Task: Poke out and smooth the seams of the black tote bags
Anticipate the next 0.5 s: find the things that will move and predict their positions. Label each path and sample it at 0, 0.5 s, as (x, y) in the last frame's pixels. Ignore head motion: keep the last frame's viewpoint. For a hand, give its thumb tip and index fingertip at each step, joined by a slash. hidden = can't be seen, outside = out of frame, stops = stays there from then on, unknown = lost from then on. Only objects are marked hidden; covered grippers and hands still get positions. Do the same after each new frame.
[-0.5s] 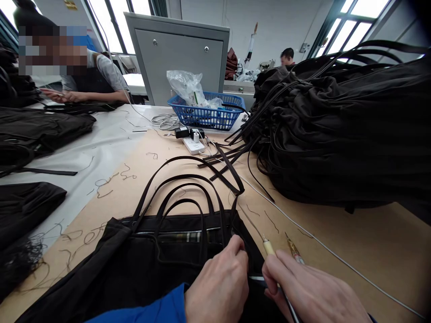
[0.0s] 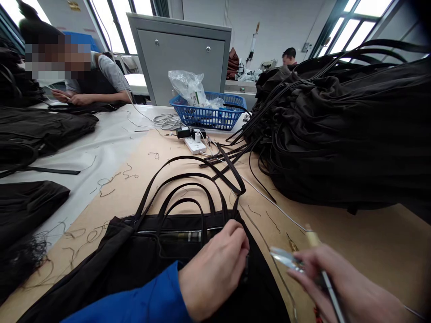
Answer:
black tote bag with plaid lining: (165, 267) (176, 275)
metal pen tool with yellow tip: (320, 282) (349, 281)
dark thread snips: (305, 266) (335, 256)
left hand: (243, 248)/(249, 257) (202, 212)/(234, 198)

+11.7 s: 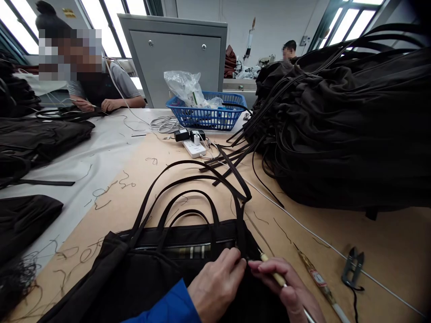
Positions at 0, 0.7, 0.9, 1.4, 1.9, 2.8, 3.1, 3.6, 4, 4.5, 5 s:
black tote bag with plaid lining: (168, 276) (168, 275) (168, 276) (168, 276) (169, 275) (168, 276) (168, 277) (168, 277) (168, 278) (169, 284) (170, 287)
metal pen tool with yellow tip: (288, 289) (310, 295) (320, 295) (310, 298) (300, 297) (296, 295) (295, 295) (296, 296) (299, 297) (301, 296) (295, 294)
left hand: (238, 270)/(249, 267) (225, 266)/(244, 258) (240, 273)/(248, 262) (235, 264)/(240, 271) (235, 261)/(239, 268) (236, 261)/(240, 268) (236, 261)/(240, 267) (234, 262)/(238, 269) (224, 241)/(229, 248) (210, 265)/(227, 253) (243, 299)/(249, 290)
right hand: (290, 283)/(262, 269) (297, 261)/(274, 262) (306, 262)/(282, 264) (271, 265)/(258, 270) (259, 269)/(255, 278) (257, 272)/(250, 275) (257, 271)/(249, 276) (257, 272)/(249, 276) (259, 268)/(254, 275) (260, 267)/(255, 275) (256, 267)/(251, 276)

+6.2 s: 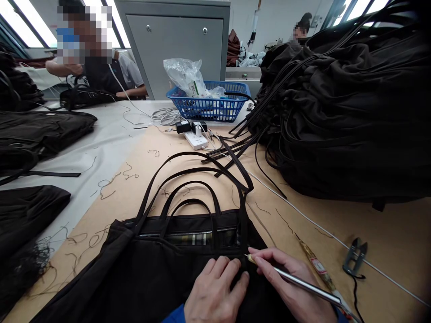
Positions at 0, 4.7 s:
black tote bag with plaid lining: (173, 272) (184, 286)
metal pen tool with yellow tip: (293, 279) (225, 281)
left hand: (242, 280)/(251, 275) (147, 290)/(156, 298)
right hand: (256, 257)/(251, 263) (204, 287)/(205, 291)

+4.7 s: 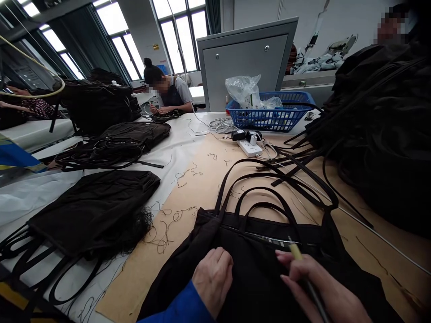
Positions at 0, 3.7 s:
black tote bag with plaid lining: (256, 274) (261, 289)
metal pen tool with yellow tip: (308, 283) (260, 317)
left hand: (224, 263)/(231, 273) (203, 322)/outside
right hand: (285, 280)/(284, 284) (246, 312)/outside

